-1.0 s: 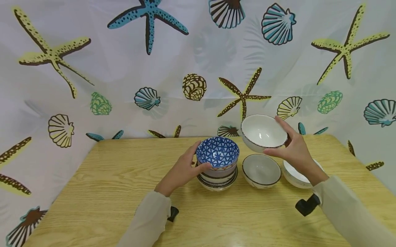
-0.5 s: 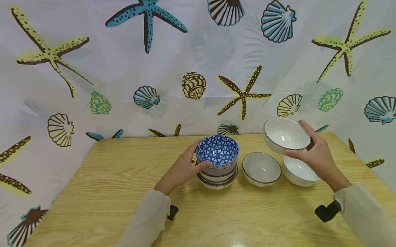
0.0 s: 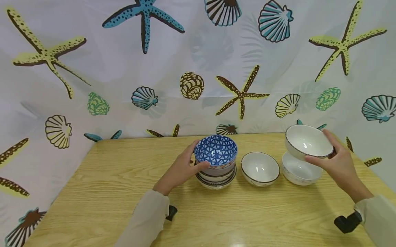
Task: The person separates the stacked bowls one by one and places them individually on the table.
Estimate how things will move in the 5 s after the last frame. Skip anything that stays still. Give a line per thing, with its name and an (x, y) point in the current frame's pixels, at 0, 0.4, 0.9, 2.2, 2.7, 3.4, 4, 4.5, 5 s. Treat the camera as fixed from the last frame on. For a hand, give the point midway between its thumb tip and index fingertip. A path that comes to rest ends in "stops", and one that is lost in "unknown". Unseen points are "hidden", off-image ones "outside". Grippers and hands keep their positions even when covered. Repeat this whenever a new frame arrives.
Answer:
white bowl with dark rim: (309, 143) (322, 147) (335, 151) (342, 163) (342, 167) stops
right hand: (293, 140) (307, 143) (318, 148) (323, 157) (325, 161) (324, 162) (322, 164) (327, 155) (312, 143)

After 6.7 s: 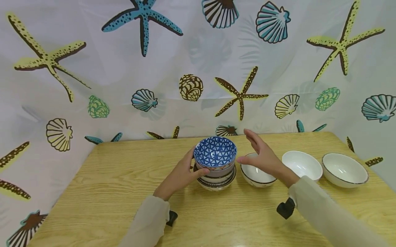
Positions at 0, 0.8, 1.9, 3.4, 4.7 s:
blue triangle-patterned bowl: (215, 153) (215, 153) (217, 149) (236, 169) (219, 216)
right hand: (226, 141) (209, 149) (210, 145) (228, 165) (213, 202)

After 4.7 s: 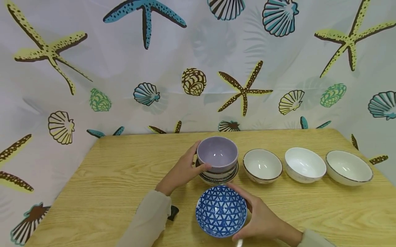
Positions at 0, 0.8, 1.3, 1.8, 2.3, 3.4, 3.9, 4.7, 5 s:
right hand: (215, 198) (216, 201) (217, 201) (221, 190) (225, 171) (210, 151) stops

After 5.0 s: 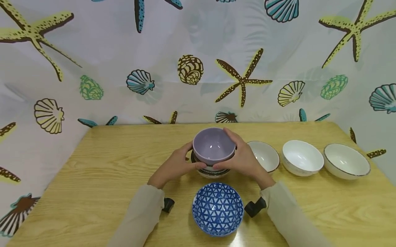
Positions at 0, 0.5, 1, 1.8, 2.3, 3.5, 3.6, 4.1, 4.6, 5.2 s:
lavender bowl: (214, 146) (214, 147) (214, 145) (231, 144) (248, 157) (274, 195) (274, 195) (273, 197) (272, 197) (265, 198)
right hand: (206, 144) (206, 144) (208, 142) (224, 143) (237, 153) (261, 187) (261, 188) (261, 189) (262, 188) (260, 173)

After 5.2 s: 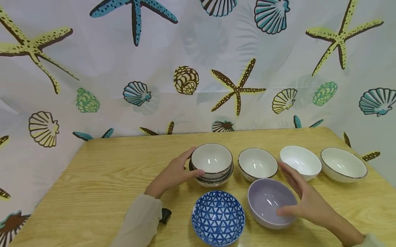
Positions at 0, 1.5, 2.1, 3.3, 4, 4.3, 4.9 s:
white bowl with dark rim: (212, 161) (212, 161) (210, 161) (210, 162) (216, 159) (219, 157) (241, 148)
right hand: (259, 179) (216, 147) (205, 151) (202, 156) (208, 153) (211, 151) (230, 145)

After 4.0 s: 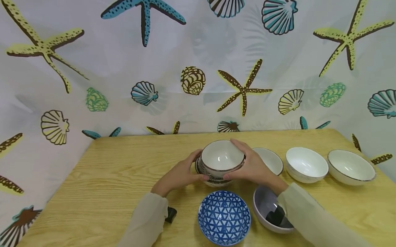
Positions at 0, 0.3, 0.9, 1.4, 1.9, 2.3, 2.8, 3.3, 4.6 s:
white bowl with dark rim: (223, 158) (226, 156) (248, 148) (264, 148) (297, 161) (316, 172) (335, 190) (337, 202) (331, 201)
right hand: (214, 153) (217, 150) (236, 145) (250, 144) (281, 157) (300, 167) (316, 184) (318, 195) (313, 194)

